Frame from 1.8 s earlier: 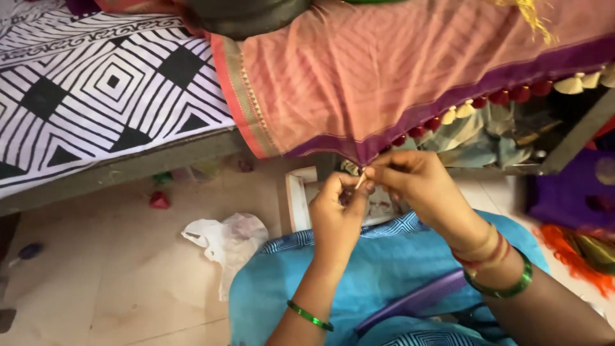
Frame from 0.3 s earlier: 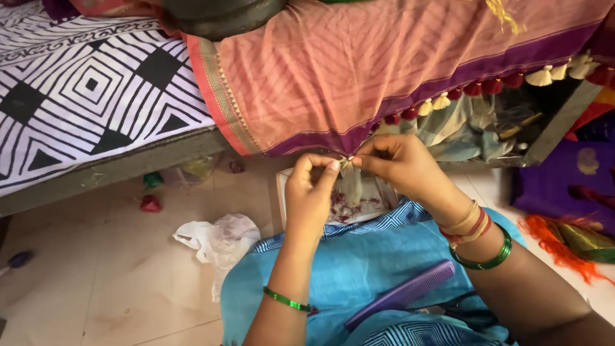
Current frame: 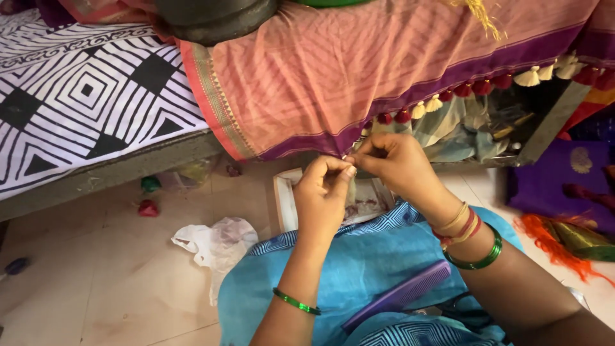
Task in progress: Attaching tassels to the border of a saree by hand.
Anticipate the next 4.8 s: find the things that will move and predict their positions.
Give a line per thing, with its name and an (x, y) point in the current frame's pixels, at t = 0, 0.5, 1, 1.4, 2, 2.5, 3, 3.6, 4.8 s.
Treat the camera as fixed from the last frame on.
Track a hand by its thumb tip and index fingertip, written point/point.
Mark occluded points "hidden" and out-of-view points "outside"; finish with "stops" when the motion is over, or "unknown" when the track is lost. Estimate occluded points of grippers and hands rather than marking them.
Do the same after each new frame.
cream thread bundle: (351, 185) hidden hidden hidden (349, 166) (350, 184) (345, 188) (348, 176) (353, 179)
left hand: (352, 167)/(349, 168) (353, 168)/(349, 165) (343, 166)/(339, 164) (349, 169)/(348, 169) (355, 177)/(347, 175) (333, 176)/(334, 167) (331, 165)/(329, 171) (345, 170)/(345, 167) (332, 161)/(332, 161)
right hand: (355, 159)/(356, 160) (359, 157)/(354, 151) (354, 172)/(341, 158) (359, 167)/(355, 159) (357, 166)/(354, 164) (365, 164)/(359, 157) (370, 166)/(355, 161) (357, 159)/(353, 143) (368, 156)/(371, 155)

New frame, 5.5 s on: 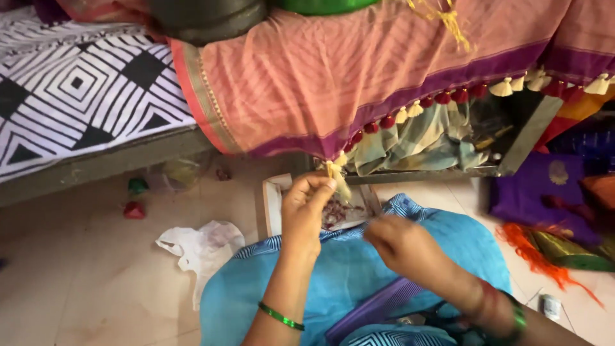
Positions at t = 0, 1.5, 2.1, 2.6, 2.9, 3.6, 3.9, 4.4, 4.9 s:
black-handled scissors: hidden (425, 216) (419, 183) (382, 170) (381, 168) (410, 288) stops
cream thread bundle: (340, 185) (324, 179) (314, 188) (321, 189) (323, 193) (369, 201) (354, 202) (435, 216) (429, 254)
left hand: (332, 184)/(332, 183) (316, 163)/(309, 153) (321, 171)/(327, 171) (326, 175)/(332, 173) (327, 175)/(335, 176) (352, 175)/(366, 176) (336, 185)/(329, 163) (331, 324)/(327, 319) (372, 234)/(369, 234)
right hand: (376, 243)/(373, 237) (453, 242)/(451, 230) (447, 225)/(450, 187) (418, 210)/(418, 168) (418, 201)/(424, 175) (382, 257)/(371, 232) (402, 213)/(394, 208) (468, 210)/(469, 202) (425, 251)/(415, 229)

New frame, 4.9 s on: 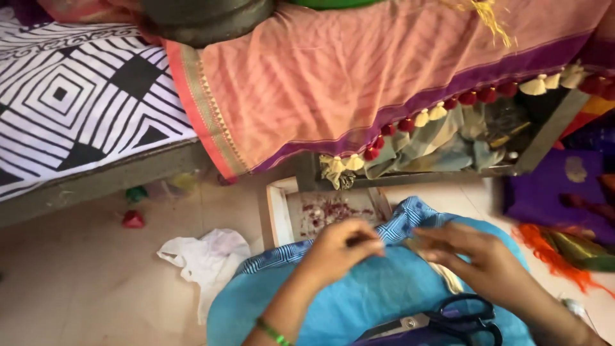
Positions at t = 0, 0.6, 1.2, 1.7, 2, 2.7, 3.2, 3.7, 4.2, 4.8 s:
peach saree with purple border: (336, 82) (336, 82) (333, 83) (336, 83) (336, 84) (343, 87) (352, 79) (353, 90) (348, 88) (344, 83)
cream thread bundle: (440, 269) (423, 274) stops
maroon thread bundle: hidden (476, 181) (329, 204) (359, 209) (330, 204) (333, 211) (337, 217) (334, 204) (329, 196) (417, 122)
metal needle: hidden hidden hidden hidden hidden (350, 162) (357, 154) (362, 147) (370, 130) (554, 36)
left hand: (375, 245)/(373, 244) (351, 221)/(346, 221) (317, 174)/(318, 177) (318, 181)/(319, 181) (321, 181)/(324, 180) (333, 171)/(345, 174) (323, 169)/(333, 181) (323, 170)/(335, 173) (314, 164)/(328, 161) (315, 169)/(324, 171)
right hand: (433, 262)/(422, 237) (513, 143)/(505, 139) (347, 183)/(340, 185) (344, 184)/(340, 187) (345, 186)/(338, 183) (348, 170)/(348, 155) (328, 178)/(327, 166) (360, 148)/(368, 145) (365, 133)/(372, 125) (601, 41)/(558, 48)

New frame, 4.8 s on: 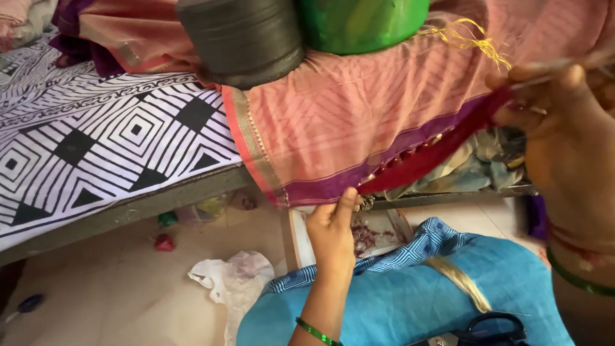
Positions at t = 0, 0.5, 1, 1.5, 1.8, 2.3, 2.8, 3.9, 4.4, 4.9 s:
peach saree with purple border: (370, 117) (362, 117) (366, 116) (350, 117) (341, 146) (336, 143) (335, 120) (359, 119) (368, 116) (369, 119)
purple comb: hidden hidden hidden outside outside outside (407, 341) (414, 300) (398, 205) (401, 206)
maroon thread bundle: (437, 149) (367, 256) (353, 213) (360, 219) (345, 221) (352, 215) (345, 214) (351, 222) (355, 235) (353, 236)
metal needle: (548, 77) hidden hidden hidden hidden (498, 312) stops
left hand: (347, 191)/(355, 193) (349, 204)/(351, 196) (346, 207)/(354, 204) (350, 184)/(350, 192) (343, 184)/(342, 194) (342, 178)/(337, 190) (341, 175)/(346, 181) (353, 186)/(364, 194) (355, 193)/(364, 199) (353, 196)/(362, 197)
right hand: (585, 82)/(551, 88) (417, 297)/(405, 306) (362, 190)/(357, 196) (365, 208)/(358, 206) (410, 306)/(404, 299) (442, 335)/(423, 319) outside/(440, 336) (459, 305)/(429, 292) (433, 193)/(410, 189) (427, 207)/(414, 200)

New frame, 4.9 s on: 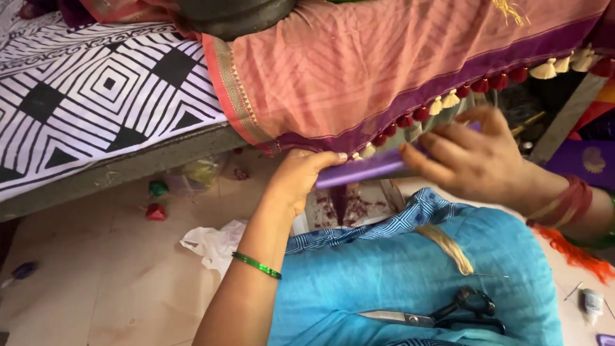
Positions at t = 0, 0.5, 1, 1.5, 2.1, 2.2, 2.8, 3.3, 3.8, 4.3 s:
peach saree with purple border: (360, 69) (361, 70) (368, 77) (366, 77) (360, 78) (355, 80) (352, 85) (355, 82) (359, 83) (362, 80)
purple comb: (389, 161) (392, 184) (396, 214) (409, 283) stops
maroon thread bundle: (339, 199) (338, 181) (342, 190) (348, 194) (356, 195) (354, 197) (351, 189) (356, 196) (345, 196) (352, 191)
bunch of gold threads: outside outside outside outside outside outside outside outside outside (436, 19)
left hand: (341, 156)/(351, 158) (340, 156)/(349, 162) (342, 157)/(350, 164) (347, 178)/(359, 181) (345, 166)/(346, 165) (348, 167)/(353, 170) (346, 164)/(353, 165) (343, 165)/(349, 170) stops
right hand: (418, 166)/(404, 157) (422, 175)/(403, 170) (424, 210)/(402, 203) (372, 176)/(361, 176) (358, 173)/(347, 177) (355, 180)/(346, 191) outside/(544, 2) (541, 26)/(540, 44) (528, 9)/(517, 16) (451, 98)/(462, 83)

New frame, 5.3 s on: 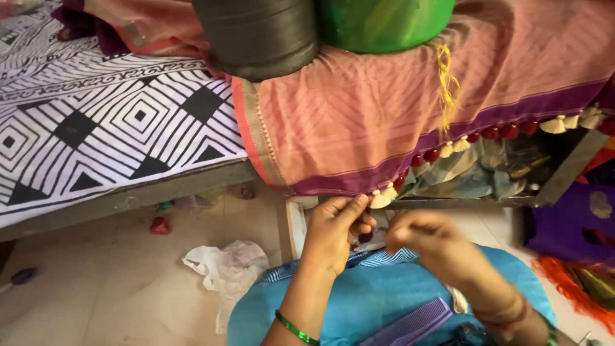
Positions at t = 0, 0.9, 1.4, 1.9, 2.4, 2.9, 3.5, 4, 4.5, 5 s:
peach saree with purple border: (380, 115) (378, 114) (375, 111) (379, 108) (389, 100) (388, 103) (375, 109) (374, 112) stops
maroon thread bundle: (365, 231) (367, 241) (357, 236) (351, 230) (343, 228) (325, 214) (339, 232) (323, 217) (341, 237) hidden
single gold thread: (386, 229) (355, 210) (346, 211) (366, 202) (352, 193) (336, 192) (346, 201) (347, 203) (347, 205) hidden
left hand: (360, 197)/(369, 202) (358, 201)/(363, 201) (353, 193)/(362, 196) (357, 197)/(364, 200) (351, 198)/(357, 202) (337, 197)/(336, 193) (341, 206)/(343, 201) (337, 206)/(331, 204) (345, 207)/(347, 203) (342, 207)/(339, 205)
right hand: (402, 232)/(396, 239) (371, 239)/(348, 202) (371, 234)/(371, 212) (381, 200)/(369, 192) (370, 196)/(352, 184) (339, 187)/(332, 181) (358, 211)/(351, 196) (333, 201)/(323, 194) (349, 207)/(345, 196) (364, 215)/(343, 205)

